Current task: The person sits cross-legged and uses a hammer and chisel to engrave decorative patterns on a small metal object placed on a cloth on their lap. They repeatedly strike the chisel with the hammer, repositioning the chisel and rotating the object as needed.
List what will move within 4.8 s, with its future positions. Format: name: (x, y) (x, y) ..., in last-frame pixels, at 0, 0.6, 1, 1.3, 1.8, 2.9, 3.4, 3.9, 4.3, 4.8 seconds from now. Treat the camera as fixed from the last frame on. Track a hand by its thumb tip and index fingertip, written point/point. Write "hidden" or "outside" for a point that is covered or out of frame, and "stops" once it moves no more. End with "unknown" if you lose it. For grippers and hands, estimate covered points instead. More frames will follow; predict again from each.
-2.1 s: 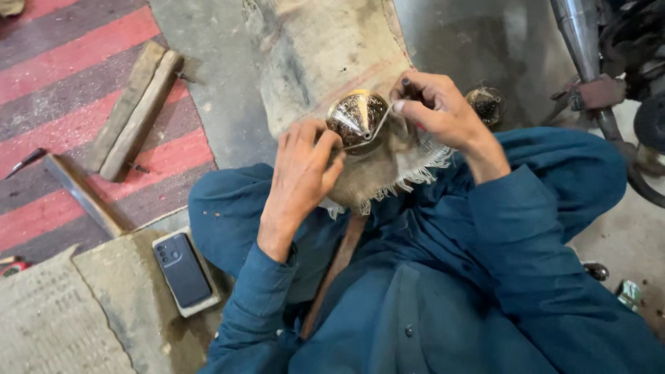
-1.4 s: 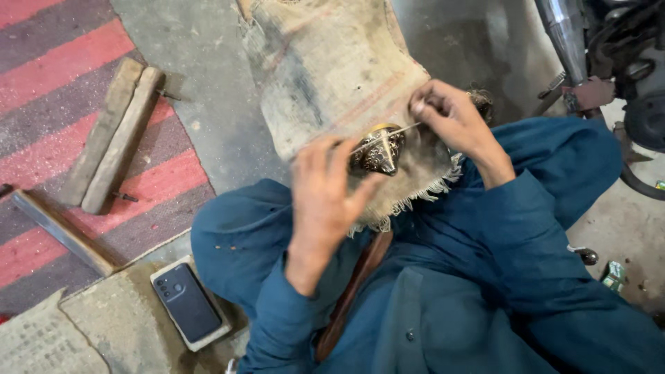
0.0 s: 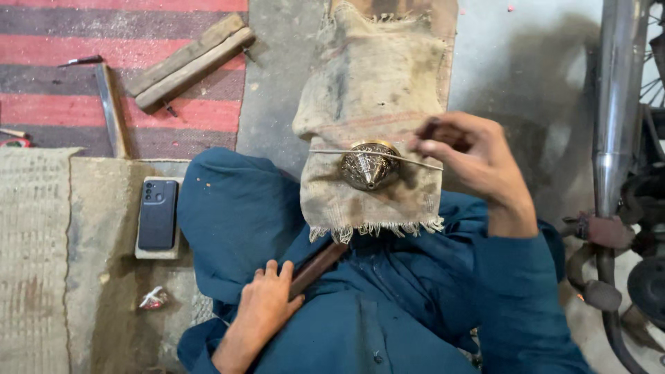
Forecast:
dark wooden mallet stick: (299, 283) (219, 226) (273, 184) (281, 165) (286, 145) (286, 139) (288, 144) (289, 150) (290, 151) (280, 155)
small dark chisel: (428, 131) (359, 133) (359, 139) (359, 138) (360, 139) (359, 139) (359, 142) (355, 137) (350, 140) (381, 144)
left hand: (302, 295)/(290, 263) (229, 257)/(210, 228) (288, 215)/(279, 190) (278, 189)/(270, 149) (279, 175)/(280, 115) (280, 162)/(285, 105) (278, 162)/(287, 105) (287, 175)/(280, 121) (279, 176)/(281, 121) (279, 185)/(274, 129)
right hand: (427, 149)/(421, 134) (359, 147)/(355, 129) (360, 152)/(354, 130) (360, 152)/(353, 129) (360, 153)/(355, 134) (360, 154)/(352, 137) (360, 154)/(357, 140) (360, 148)/(350, 128) (355, 153)/(348, 132) (379, 154)/(377, 133)

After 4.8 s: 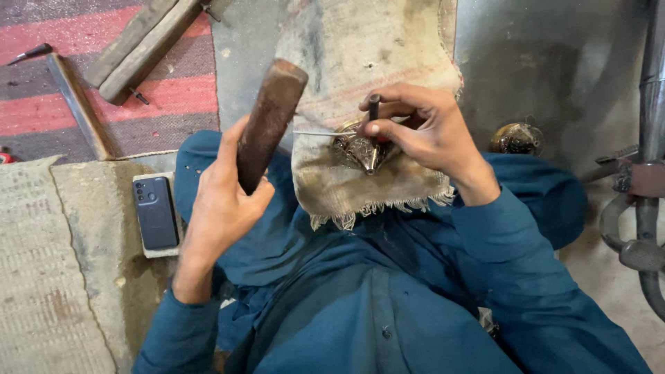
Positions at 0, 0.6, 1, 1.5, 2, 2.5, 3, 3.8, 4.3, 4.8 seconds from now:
dark wooden mallet stick: (262, 140) (289, 106) (306, 131) (308, 116) (305, 118) (306, 117) (299, 113) (359, 97) (367, 110) (363, 110)
small dark chisel: (373, 114) (370, 114) (369, 115) (369, 118) (369, 117) (368, 118) (362, 113) (383, 120) stops
left hand: (264, 178)/(244, 116) (269, 155)/(261, 65) (263, 152)/(285, 77) (267, 154)/(278, 79) (264, 144)/(281, 71) (262, 142)/(284, 69) (256, 149)/(268, 71) (276, 139)/(296, 53) (281, 129)/(324, 58) (277, 137)/(314, 63)
right hand: (372, 127)/(368, 102) (366, 129)/(365, 104) (366, 131)/(365, 106) (366, 133)/(363, 107) (370, 133)/(364, 109) (371, 133)/(363, 111) (362, 131)/(357, 106) (380, 132)/(377, 108) (377, 132)/(378, 108) (376, 133)/(380, 119)

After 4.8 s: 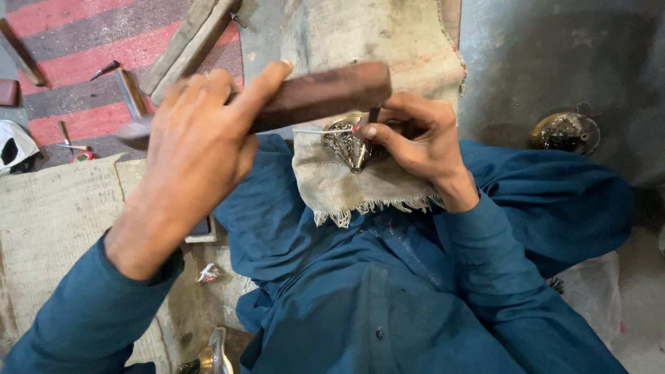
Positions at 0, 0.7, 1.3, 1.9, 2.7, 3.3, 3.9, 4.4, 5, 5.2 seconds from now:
dark wooden mallet stick: (262, 106) (272, 103) (275, 102) (272, 89) (288, 261) (288, 261) (298, 254) (243, 197) (234, 140) (233, 140)
small dark chisel: (372, 118) (372, 122) (372, 116) (363, 114) (438, 142) (434, 125) (328, 118) (327, 118) (330, 122) (330, 123)
left hand: (255, 135)/(276, 61) (257, 134)/(281, 60) (247, 136)/(275, 64) (248, 125)/(257, 48) (306, 211)/(304, 171) (373, 169)/(341, 116) (311, 268)/(305, 240) (273, 222)/(260, 190) (259, 167)/(243, 108) (256, 167)/(243, 109)
right hand: (367, 127)/(370, 112) (370, 131)/(370, 121) (369, 127)/(365, 111) (362, 131)/(361, 104) (435, 152)/(432, 130) (426, 132)/(426, 115) (334, 136)/(321, 104) (331, 132)/(320, 104) (335, 138)/(331, 113) (335, 138)/(324, 109)

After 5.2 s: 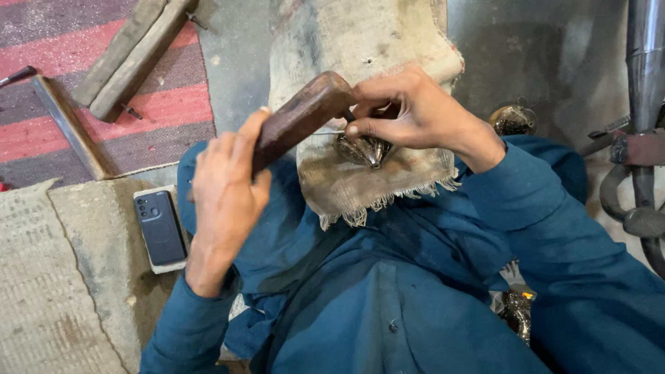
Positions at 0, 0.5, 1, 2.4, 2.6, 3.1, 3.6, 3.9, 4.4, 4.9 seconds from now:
dark wooden mallet stick: (276, 136) (265, 125) (275, 126) (278, 132) (255, 136) (280, 132) (306, 108) (324, 103) (311, 104) (321, 91)
small dark chisel: (349, 117) (349, 117) (352, 120) (347, 117) (338, 118) (378, 111) stops
left hand: (265, 170)/(257, 108) (268, 162)/(253, 99) (259, 156)/(255, 97) (267, 165)/(250, 107) (266, 166)/(252, 110) (275, 173)/(257, 120) (270, 150)/(279, 76) (286, 149)/(301, 67) (276, 139)/(299, 64) (275, 139)/(298, 62)
right hand: (355, 132)/(343, 105) (356, 134)/(340, 103) (357, 136)/(348, 115) (352, 129)/(342, 105) (348, 134)/(335, 110) (377, 126)/(369, 100) (371, 126)/(370, 101) (372, 128)/(370, 102) (374, 129)/(371, 105) (378, 129)/(371, 105)

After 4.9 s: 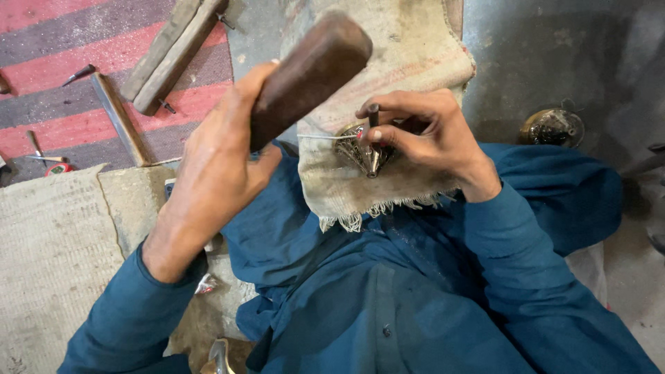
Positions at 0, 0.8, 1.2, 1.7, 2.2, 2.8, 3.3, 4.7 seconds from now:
dark wooden mallet stick: (279, 107) (278, 101) (264, 103) (264, 127) (309, 112) (332, 117) (350, 103) (333, 104)
small dark chisel: (374, 122) (373, 114) (361, 118) (393, 115) (391, 123) (387, 124) (388, 125) (389, 119)
left hand: (265, 145)/(279, 71) (265, 140)/(269, 63) (265, 150)/(254, 71) (247, 164)/(253, 96) (264, 155)/(284, 71) (279, 122)/(336, 52) (285, 126)/(326, 52) (275, 124)/(317, 52)
right hand: (373, 137)/(367, 111) (373, 128)/(366, 106) (362, 134)/(356, 104) (387, 128)/(380, 104) (389, 134)/(390, 111) (384, 136)/(386, 110) (384, 137)/(384, 113) (386, 131)/(382, 109)

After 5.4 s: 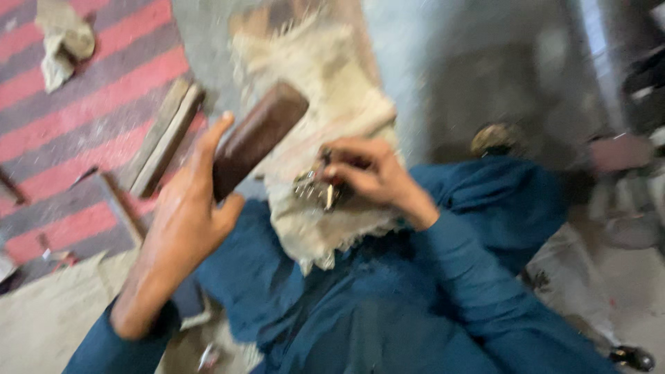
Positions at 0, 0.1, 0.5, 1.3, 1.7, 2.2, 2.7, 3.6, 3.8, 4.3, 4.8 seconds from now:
engraved metal cone: (317, 189) (317, 189) (317, 189) (317, 189) (327, 177) (313, 195) stops
dark wooden mallet stick: (237, 158) (230, 171) (211, 148) (270, 322) (270, 322) (270, 322) (277, 315) (194, 209) (187, 215) (182, 208) (186, 206)
small dark chisel: (327, 161) (325, 163) (326, 159) (405, 151) (409, 160) (347, 156) (297, 171) stops
left hand: (236, 195)/(222, 114) (228, 193)/(242, 127) (231, 182)/(226, 110) (291, 263)/(280, 225) (335, 200)/(332, 158) (316, 233)/(284, 206) (294, 322)/(288, 302) (241, 230)/(211, 182) (238, 228)/(206, 178) (234, 228)/(207, 180) (233, 224)/(211, 176)
right hand: (332, 171)/(325, 154) (330, 171)/(323, 156) (329, 168)/(326, 152) (403, 156)/(398, 142) (407, 166)/(405, 155) (343, 168)/(338, 150) (301, 184)/(290, 165) (298, 186)/(290, 169) (303, 186)/(299, 173) (304, 183)/(293, 168) (302, 187)/(291, 177)

